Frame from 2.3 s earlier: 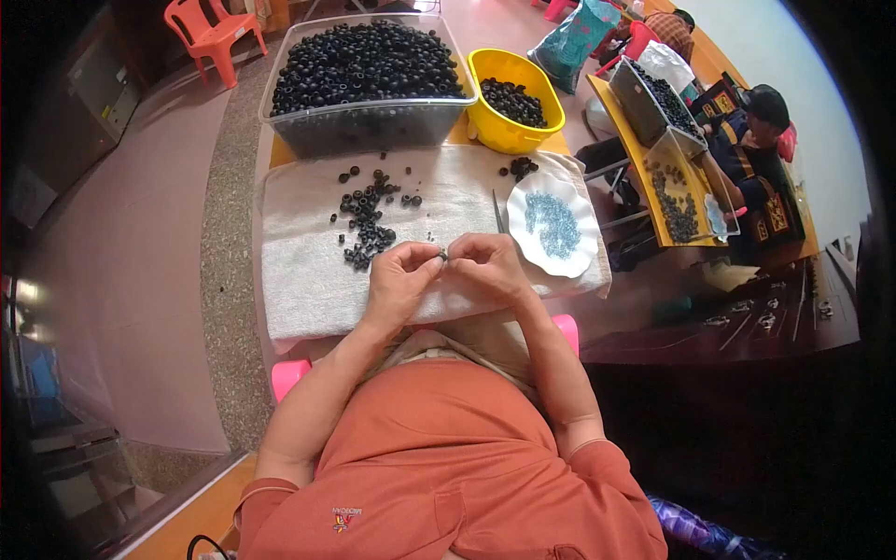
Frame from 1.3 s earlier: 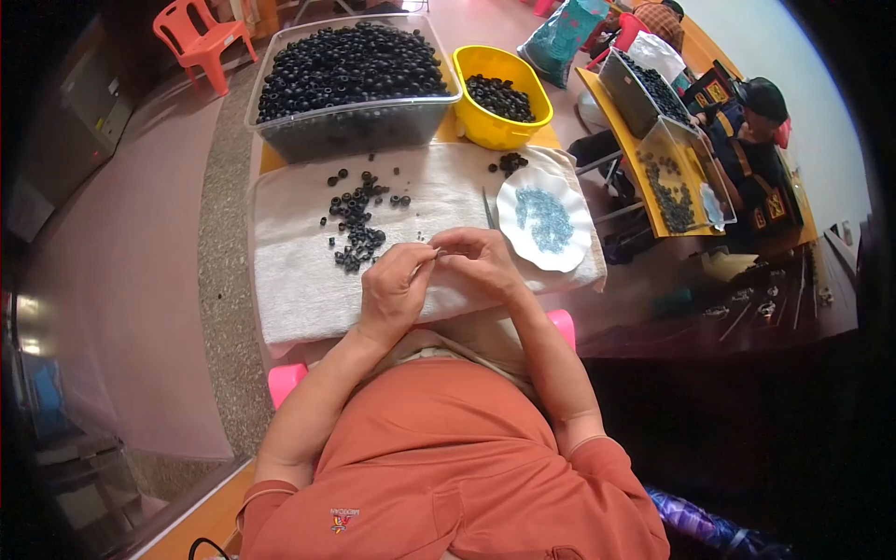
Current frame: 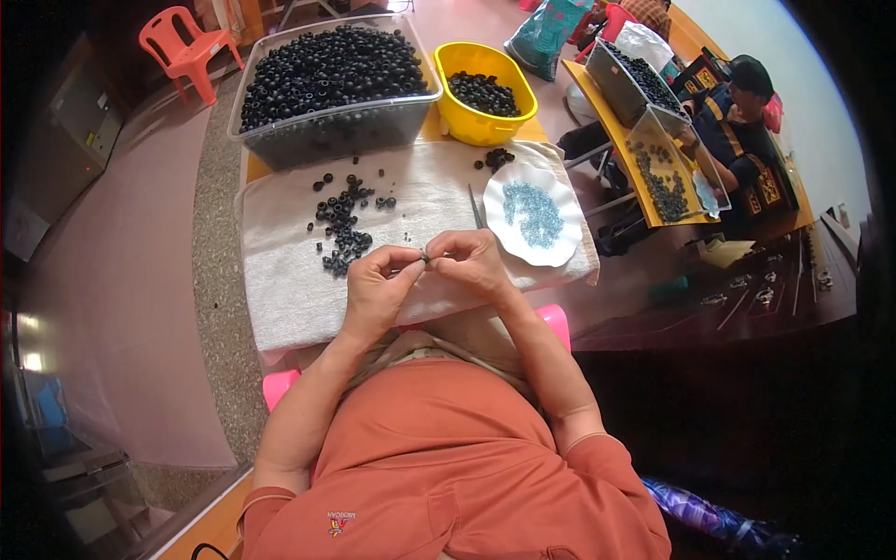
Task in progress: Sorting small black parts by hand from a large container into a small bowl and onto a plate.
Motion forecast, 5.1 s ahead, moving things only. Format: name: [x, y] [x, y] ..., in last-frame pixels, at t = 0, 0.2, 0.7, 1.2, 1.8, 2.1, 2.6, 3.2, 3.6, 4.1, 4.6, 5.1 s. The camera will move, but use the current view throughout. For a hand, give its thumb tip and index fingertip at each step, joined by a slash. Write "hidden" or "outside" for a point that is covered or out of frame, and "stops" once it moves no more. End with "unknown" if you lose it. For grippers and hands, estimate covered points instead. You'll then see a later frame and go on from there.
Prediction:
small black plastic ring: [424, 258] [425, 258] [424, 255] [426, 256] [422, 255] [421, 255] [423, 256] [423, 258] [420, 255] [414, 252] [407, 248] hidden
left hand: [421, 266]/[421, 257] [422, 264]/[422, 257] [419, 264]/[419, 257] [421, 264]/[421, 257] [417, 262]/[417, 256] [416, 262]/[416, 256] [419, 263]/[418, 255] [418, 263]/[412, 260] [416, 264]/[400, 268] [413, 263]/[396, 271] [406, 255]/[407, 242] [413, 257]/[412, 247]
right hand: [437, 265]/[432, 262] [437, 265]/[433, 263] [432, 267]/[432, 262] [437, 264]/[434, 261] [432, 264]/[432, 261] [432, 262]/[431, 256] [434, 263]/[433, 259] [435, 265]/[434, 260] [431, 266]/[428, 258] [424, 256]/[423, 250] [431, 222]/[428, 211] [531, 226]/[530, 216]

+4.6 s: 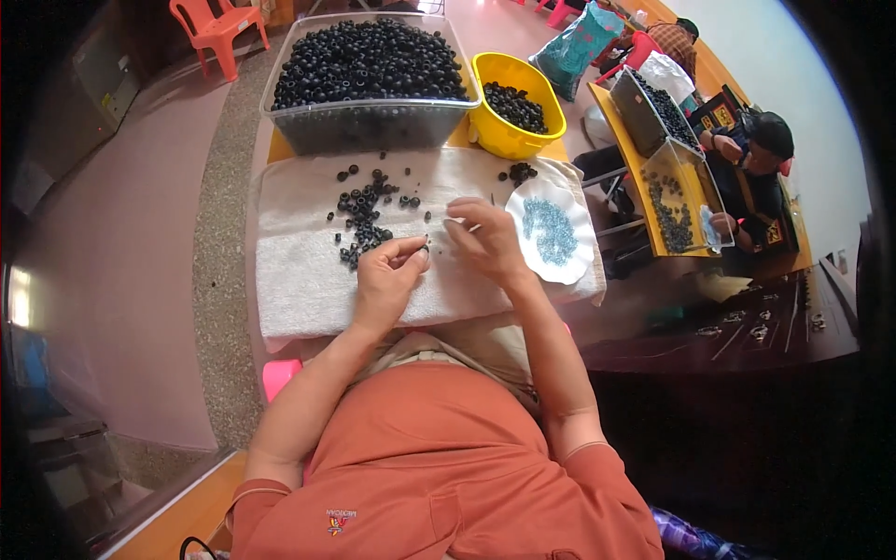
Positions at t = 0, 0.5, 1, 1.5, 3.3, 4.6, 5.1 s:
small black plastic ring: [424, 249] hidden hidden hidden hidden hidden [445, 256]
tiny translucent blue insert: hidden hidden hidden hidden hidden [541, 227] [446, 263]
left hand: [423, 256]/[424, 243] [430, 258]/[429, 249] [432, 260]/[430, 252] [433, 260]/[431, 255] [436, 262]/[434, 257] [434, 260]/[432, 255] [440, 262]/[440, 256]
right hand: [451, 226]/[449, 215] [546, 241]/[546, 231] [532, 236]/[531, 233] [531, 235]/[529, 230] [535, 240]/[531, 232] [546, 222]/[543, 219] [454, 258]/[450, 258]

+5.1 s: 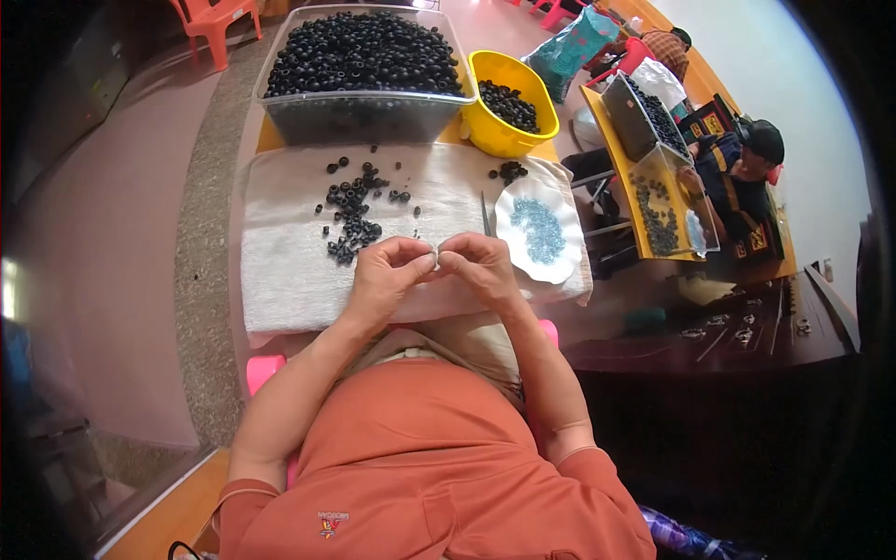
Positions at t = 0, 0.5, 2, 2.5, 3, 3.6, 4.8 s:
right hand: [444, 256]/[439, 255] [443, 262]/[441, 261] [418, 218]/[416, 212] [436, 229]/[434, 220] [444, 228]/[441, 222] [449, 222]/[439, 216] [432, 247]/[428, 255]

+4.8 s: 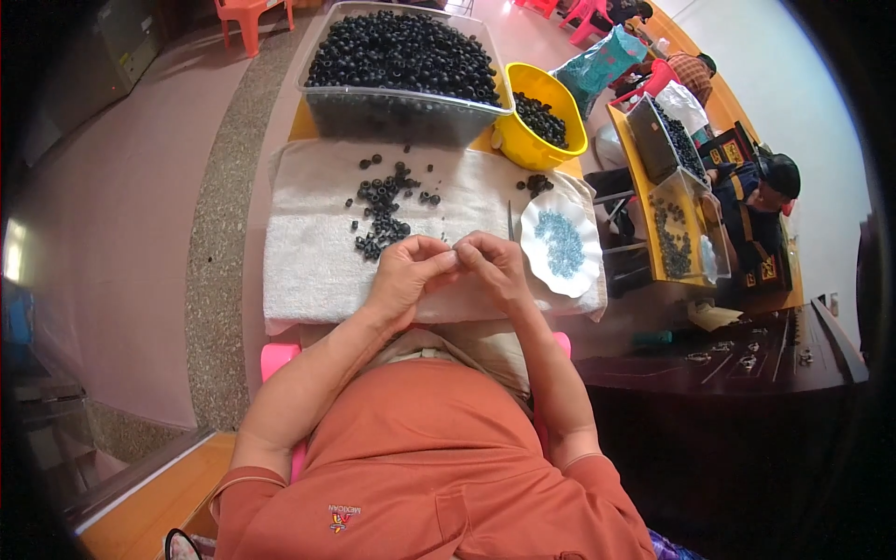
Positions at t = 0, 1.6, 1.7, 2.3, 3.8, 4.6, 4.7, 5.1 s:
small black plastic ring: hidden [453, 255] [454, 255] [551, 163] hidden hidden hidden hidden
right hand: [460, 251]/[454, 258] [452, 262]/[455, 244] [452, 261]/[455, 244] [550, 169]/[551, 162] [428, 207]/[430, 195] [453, 262]/[450, 242] [452, 264]/[452, 242] [451, 268]/[456, 255]

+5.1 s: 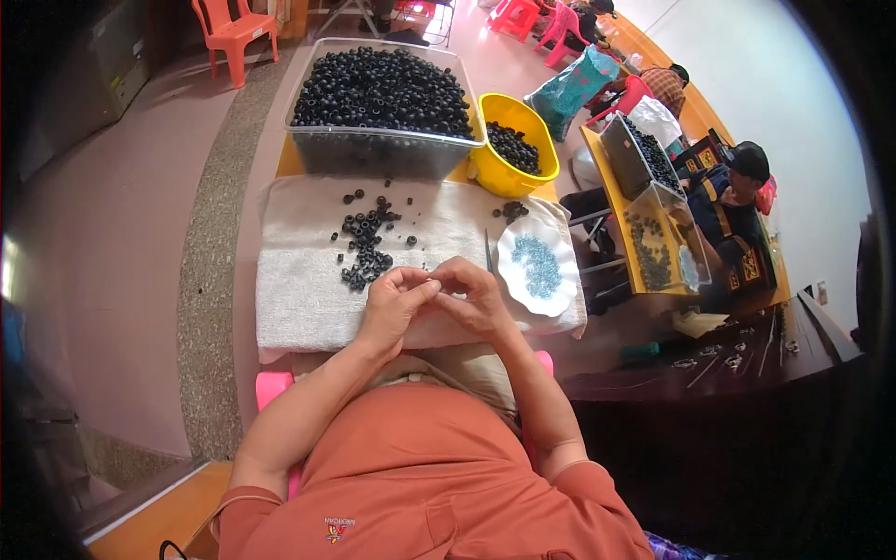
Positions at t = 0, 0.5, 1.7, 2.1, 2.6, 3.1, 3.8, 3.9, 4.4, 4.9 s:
tiny translucent blue insert: hidden hidden hidden hidden hidden hidden hidden [487, 267] [447, 296] hidden
right hand: [433, 295]/[437, 283] [434, 298]/[435, 282] [532, 266]/[528, 261] [528, 266]/[526, 265] [525, 270]/[524, 265] [532, 265]/[527, 255] [516, 266]/[508, 263] [495, 274]/[486, 272] [457, 290]/[447, 289] [451, 289]/[443, 288]

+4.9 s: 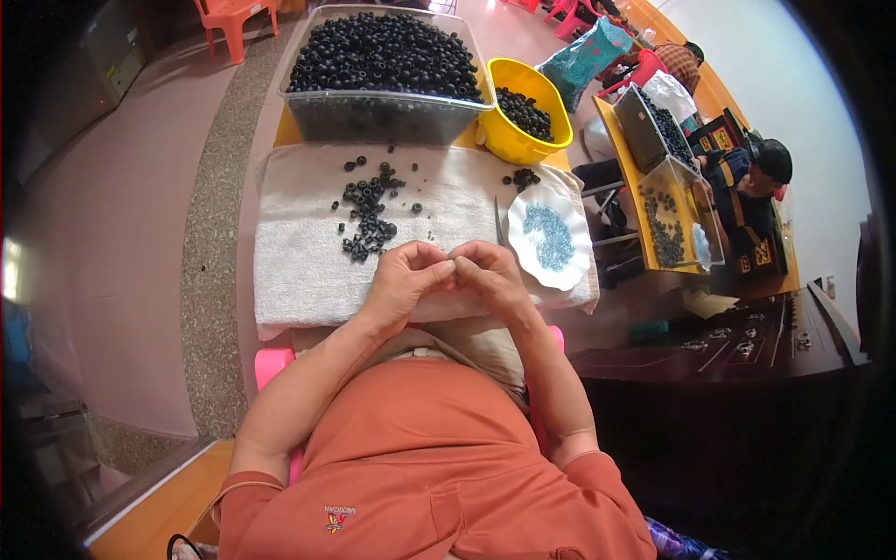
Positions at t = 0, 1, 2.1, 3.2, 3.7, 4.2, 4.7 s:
left hand: [448, 266]/[446, 261] [426, 243]/[423, 240] [366, 197]/[362, 196] [372, 203]/[368, 201] [394, 216]/[389, 215] [404, 221]/[397, 219] [410, 227]/[402, 224]
right hand: [458, 260]/[449, 259] [435, 228]/[432, 219] [428, 231]/[426, 224] [419, 252]/[420, 243] [448, 243]/[445, 232] [452, 250]/[446, 240] [452, 251]/[444, 243]

